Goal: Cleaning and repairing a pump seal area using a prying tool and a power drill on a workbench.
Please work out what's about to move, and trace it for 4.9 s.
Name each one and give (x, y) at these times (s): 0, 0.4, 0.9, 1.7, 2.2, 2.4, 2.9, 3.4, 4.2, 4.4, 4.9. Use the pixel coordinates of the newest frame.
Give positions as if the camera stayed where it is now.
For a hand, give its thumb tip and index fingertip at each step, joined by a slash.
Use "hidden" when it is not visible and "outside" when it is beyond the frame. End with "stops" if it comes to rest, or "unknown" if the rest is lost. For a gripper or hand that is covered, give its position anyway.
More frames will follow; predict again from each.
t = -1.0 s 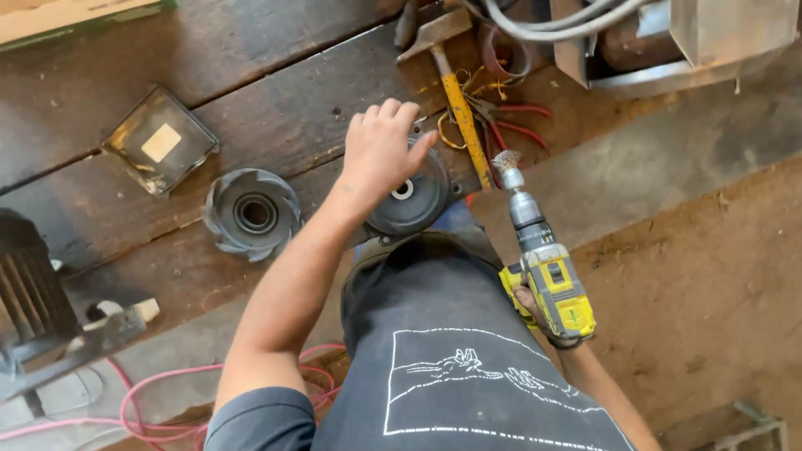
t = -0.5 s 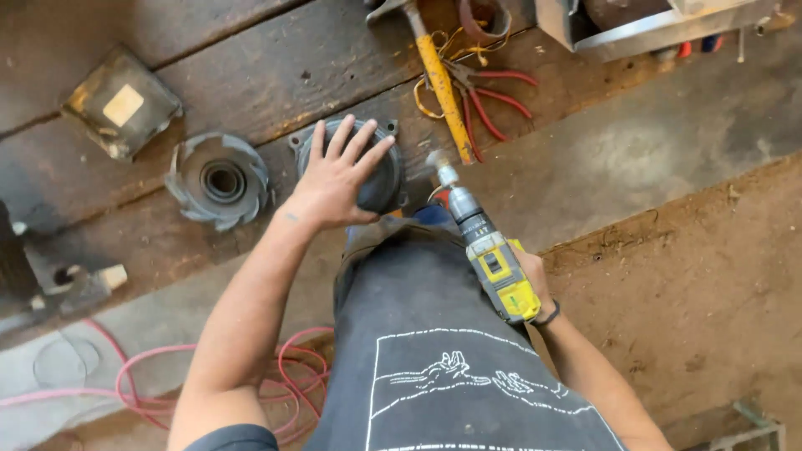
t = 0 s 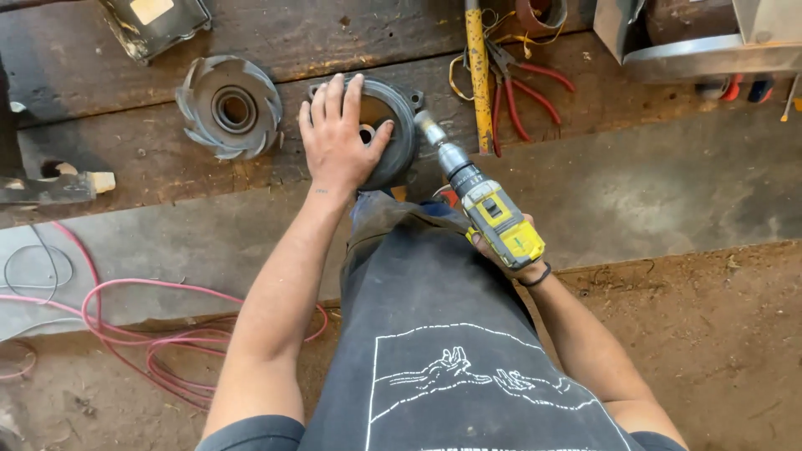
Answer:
yellow cordless drill with wire brush: (486, 208) (509, 188) (520, 195) (513, 210) (512, 207) (513, 209) (518, 209) (500, 224) (503, 228) (501, 229) (514, 221)
left hand: (390, 121)/(357, 77) (386, 122)/(358, 79) (381, 122)/(357, 76) (381, 122)/(360, 79) (380, 123)/(360, 80) (381, 124)/(362, 80) (386, 133)/(377, 89) (385, 131)/(376, 88) (383, 130)/(377, 91) (383, 129)/(377, 91) (386, 134)/(384, 95)
right hand: (472, 239)/(476, 221) (486, 224)/(481, 200) (508, 235)/(488, 211) (512, 247)/(495, 236) (509, 246)/(493, 235) (508, 245)/(492, 234) (513, 245)/(498, 233) (499, 262)/(482, 250) (498, 264)/(483, 252) (495, 263)/(481, 252) (504, 255)/(490, 244)

